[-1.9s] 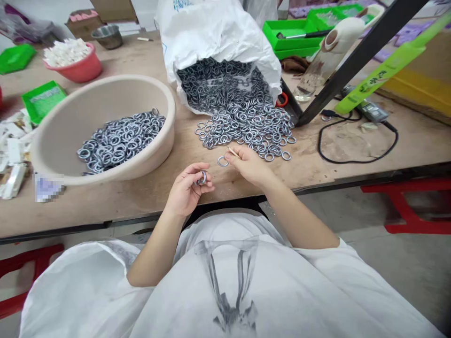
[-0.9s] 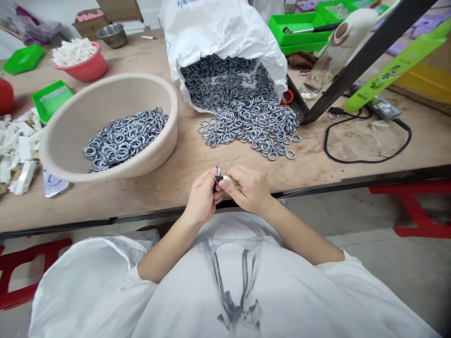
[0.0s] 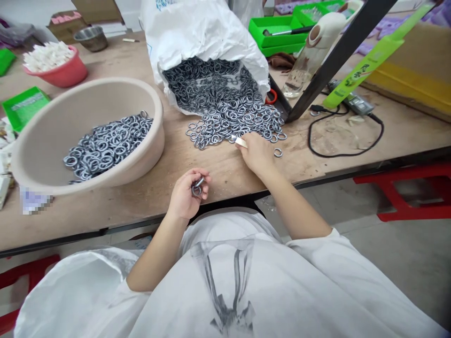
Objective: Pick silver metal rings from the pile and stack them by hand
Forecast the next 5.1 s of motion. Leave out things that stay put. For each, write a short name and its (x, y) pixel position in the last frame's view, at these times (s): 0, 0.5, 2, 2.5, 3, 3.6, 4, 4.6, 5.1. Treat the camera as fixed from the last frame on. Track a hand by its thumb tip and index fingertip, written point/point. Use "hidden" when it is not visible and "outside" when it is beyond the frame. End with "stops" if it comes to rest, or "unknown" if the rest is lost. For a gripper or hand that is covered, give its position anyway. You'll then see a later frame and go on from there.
small white-handled trimming knife: (240, 142) (221, 170) (216, 184) (259, 151) (233, 166) (224, 169) (228, 164) (230, 154) (237, 145)
bunch of silver rings: (197, 186) (211, 180) (210, 186) (202, 187) (213, 193) (213, 179) (214, 187) (216, 193) (194, 186)
left hand: (204, 173)/(206, 174) (209, 169)/(210, 181) (211, 170)/(210, 185) (206, 172)/(204, 182) (215, 168)/(225, 182) (217, 173)/(218, 183) (221, 177)/(217, 190) (222, 183)/(216, 198) (200, 172)/(200, 172)
right hand: (238, 145)/(239, 145) (212, 174)/(211, 165) (211, 188)/(220, 194) (250, 153)/(258, 150) (219, 167)/(217, 165) (216, 170)/(213, 170) (222, 166)/(218, 175) (228, 155)/(234, 165) (236, 146)/(236, 148)

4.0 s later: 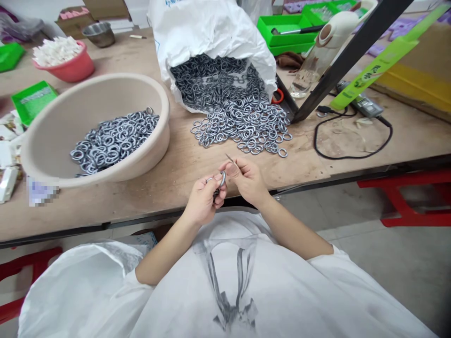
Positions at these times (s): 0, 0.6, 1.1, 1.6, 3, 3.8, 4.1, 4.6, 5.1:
small white-handled trimming knife: (233, 162) (235, 153) (242, 144) hidden (230, 159) (217, 181) (251, 149) (237, 160) (233, 164)
bunch of silver rings: (219, 185) (221, 191) (199, 184) (217, 186) (212, 190) (210, 186) (205, 190) (208, 183) (214, 181)
left hand: (227, 175)/(222, 188) (228, 181)/(221, 196) (204, 170)/(204, 170) (222, 171)/(223, 182) (218, 168)/(222, 176) (216, 169)/(212, 185) (214, 173)/(211, 186) (219, 170)/(215, 178) (219, 169)/(217, 181)
right hand: (228, 164)/(223, 174) (233, 153)/(238, 165) (241, 145)/(240, 148) unknown

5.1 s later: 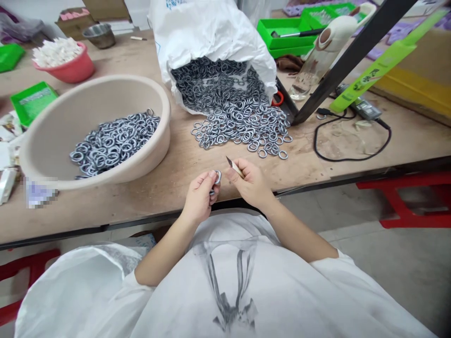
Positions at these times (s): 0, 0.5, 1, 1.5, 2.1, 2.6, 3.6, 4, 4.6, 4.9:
small white-handled trimming knife: (234, 166) (221, 184) (235, 154) (245, 149) (229, 167) (232, 157) (239, 151) (250, 147) (227, 165) (224, 172)
bunch of silver rings: (215, 183) (212, 190) (218, 194) (203, 187) (216, 180) (221, 182) (214, 194) (201, 187) (214, 181) (212, 186)
left hand: (220, 171)/(217, 184) (218, 171)/(214, 182) (224, 178)/(218, 190) (211, 173)/(213, 168) (221, 171)/(218, 181) (225, 172)/(222, 183) (223, 178)/(217, 191) (206, 175)/(209, 171) (220, 169)/(222, 181) (217, 168)/(217, 182)
right hand: (222, 171)/(227, 178) (213, 187)/(223, 190) (231, 159)/(236, 171) (237, 151)/(236, 156) (219, 170)/(218, 169) (225, 159)/(224, 168) (238, 153)/(241, 160) (248, 149)/(251, 147) (218, 170)/(220, 170) (220, 173)/(223, 181)

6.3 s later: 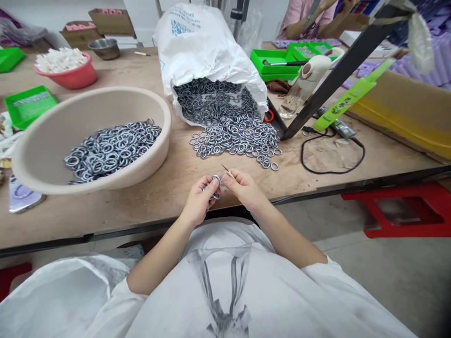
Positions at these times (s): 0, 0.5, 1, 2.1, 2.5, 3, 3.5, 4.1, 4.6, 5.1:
small white-handled trimming knife: (229, 174) (228, 174) (222, 187) (235, 172) (235, 173) (236, 174) (225, 168) (227, 171) (219, 188) (213, 173)
bunch of silver rings: (214, 188) (211, 192) (210, 194) (122, 146) hidden hidden hidden hidden hidden hidden
bunch of silver rings: hidden hidden hidden hidden hidden hidden (212, 170) (214, 186) (213, 187) (191, 182)
left hand: (222, 179)/(218, 185) (217, 180)/(215, 185) (217, 184)/(212, 188) (131, 142)/(128, 148) (177, 145)/(180, 140) (208, 163)/(212, 153) (214, 171)/(211, 163) (218, 179)/(213, 192) (218, 187)/(213, 198) (195, 181)/(196, 178)
right hand: (221, 177)/(221, 185) (220, 177)/(220, 181) (216, 190)/(222, 201) (230, 173)/(237, 182) (228, 173)/(235, 182) (229, 174)/(233, 181) (219, 171)/(220, 173) (219, 176)/(218, 183) (216, 185)/(225, 196) (212, 177)/(213, 179)

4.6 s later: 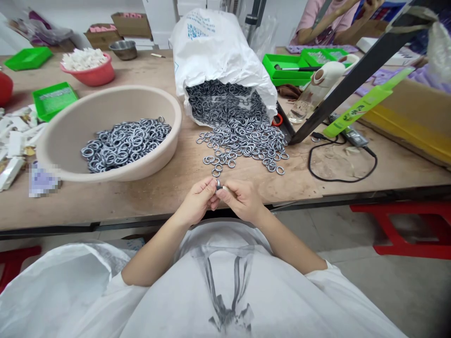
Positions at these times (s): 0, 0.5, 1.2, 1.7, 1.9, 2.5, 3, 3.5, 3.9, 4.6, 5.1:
small white-handled trimming knife: (223, 187) (218, 173) (222, 176) (218, 187) (219, 188) (220, 167) (221, 178) (217, 184) (215, 188) (214, 157) (218, 172)
bunch of silver rings: (218, 185) (196, 180) (213, 183) (214, 184) (214, 185) (197, 189) (212, 186) (210, 183) (210, 184) (187, 189) (206, 180)
left hand: (222, 185)/(217, 196) (200, 179)/(201, 176) (218, 178)/(212, 194) (216, 177)/(208, 197) (217, 179)/(209, 199) (209, 184)/(210, 175) (218, 181)/(214, 191) (212, 174)/(209, 187) (214, 176)/(211, 189) (192, 175)/(194, 174) (206, 167)/(209, 181)
right hand: (220, 184)/(228, 196) (217, 177)/(217, 179) (215, 177)/(214, 179) (214, 190)/(224, 199) (214, 190)/(227, 199) (219, 171)/(220, 172) (208, 187)/(212, 181) (214, 185)/(219, 191) (211, 189)/(221, 195) (213, 159)/(214, 159) (208, 169)/(207, 172)

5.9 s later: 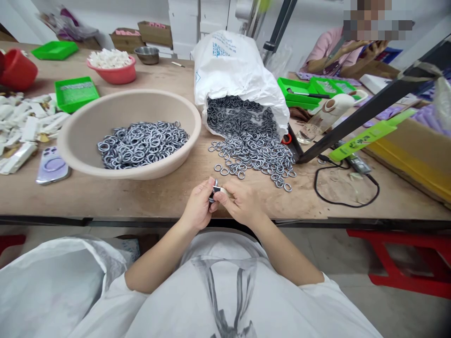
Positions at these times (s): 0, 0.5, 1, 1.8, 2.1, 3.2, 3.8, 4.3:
small white-handled trimming knife: (220, 190) (214, 166) (220, 167) (237, 181) (239, 176) (235, 176) (222, 191) (226, 190)
bunch of silver rings: (213, 192) (159, 133) hidden hidden hidden hidden hidden hidden
bunch of silver rings: hidden hidden hidden (224, 185) (223, 189) (216, 183) (215, 194) (219, 195)
left hand: (217, 176)/(213, 191) (168, 139)/(165, 130) (203, 174)/(206, 175) (226, 181)/(228, 186) (228, 182)/(221, 196) (217, 178)/(219, 180) (217, 176)/(215, 197) (218, 181)/(216, 204)
right hand: (215, 194)/(225, 203) (211, 171)/(215, 167) (218, 170)/(219, 171) (223, 189)/(220, 179) (231, 176)/(228, 182) (222, 173)/(223, 183) (220, 194)/(224, 204) (224, 192)/(235, 204)

